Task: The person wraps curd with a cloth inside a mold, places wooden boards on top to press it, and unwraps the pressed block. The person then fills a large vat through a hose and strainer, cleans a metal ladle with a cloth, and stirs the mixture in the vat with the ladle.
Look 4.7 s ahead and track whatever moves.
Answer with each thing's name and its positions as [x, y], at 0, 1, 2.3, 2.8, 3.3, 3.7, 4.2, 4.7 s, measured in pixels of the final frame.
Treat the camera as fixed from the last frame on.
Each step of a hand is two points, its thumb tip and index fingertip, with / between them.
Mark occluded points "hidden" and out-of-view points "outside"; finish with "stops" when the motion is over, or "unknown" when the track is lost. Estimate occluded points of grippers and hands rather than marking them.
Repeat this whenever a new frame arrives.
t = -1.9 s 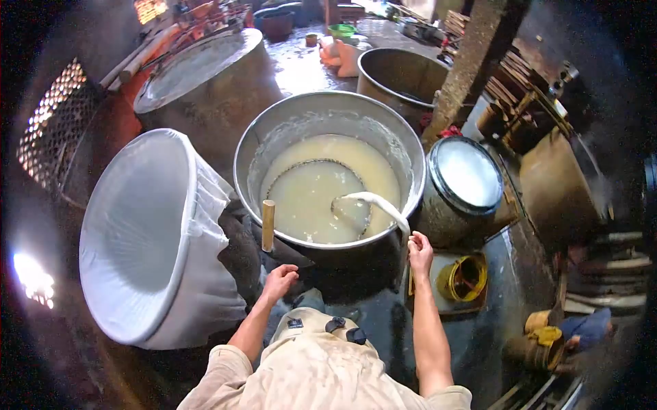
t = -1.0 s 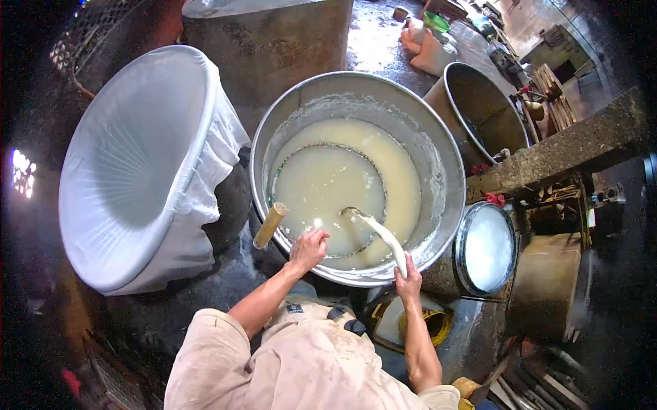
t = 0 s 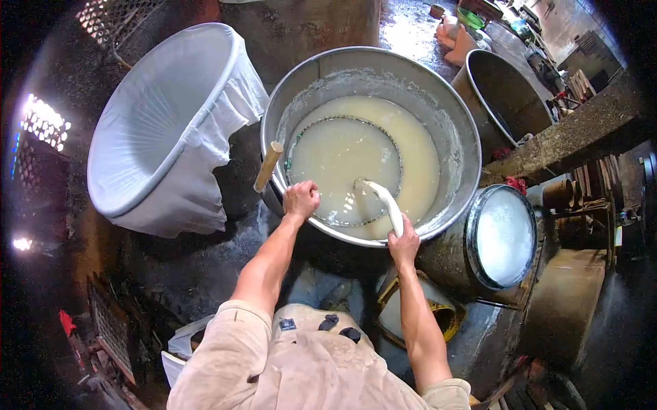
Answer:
white hose: [390, 203] [391, 207] [390, 198] [386, 199] [395, 202] [403, 209] [404, 211] [408, 217]
right hand: [395, 233]/[403, 215] [394, 230]/[403, 212] [399, 220]/[398, 193] [398, 229]/[399, 203] [408, 230]/[414, 216] [410, 236]/[421, 224] stops

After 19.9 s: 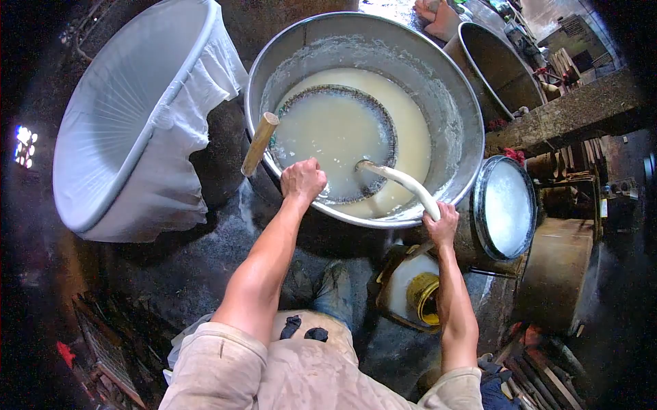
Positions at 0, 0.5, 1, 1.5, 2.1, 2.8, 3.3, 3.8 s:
white hose: [415, 185] [415, 185] [415, 185] [414, 185] [414, 185] [415, 185] [498, 255] [519, 309]
left hand: [317, 172]/[316, 170] [317, 173]/[316, 170] [318, 172]/[316, 170] [317, 172]/[315, 170] [318, 172]/[316, 169] [318, 171]/[316, 169] [319, 174]/[318, 172] [318, 186]/[318, 178]

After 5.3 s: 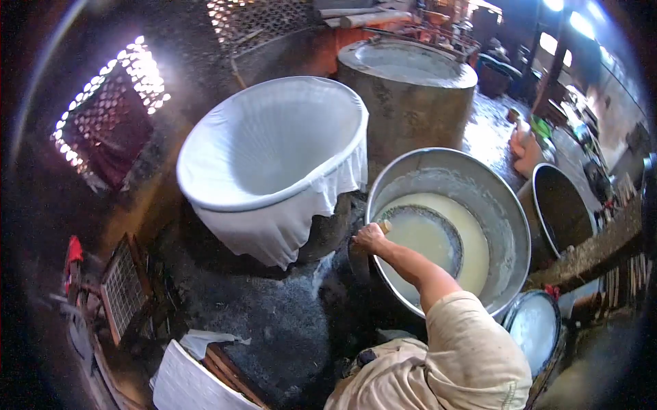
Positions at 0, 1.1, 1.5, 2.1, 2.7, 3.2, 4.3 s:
metal ladle with wooden handle: [362, 256] [445, 221] [419, 261] [431, 234] [372, 233] [448, 219] [425, 220]
left hand: [302, 391]/[304, 394] [346, 341]/[343, 341] [343, 357]/[341, 362] [335, 337]/[334, 335] [319, 344]/[319, 343] [338, 342]/[336, 342] [331, 351]/[330, 348]
right hand: [361, 243]/[361, 241] [463, 239]/[466, 237] [426, 285]/[427, 287] [424, 276]/[426, 277] [393, 282]/[399, 283] [464, 243]/[468, 240] [419, 261]/[420, 262]

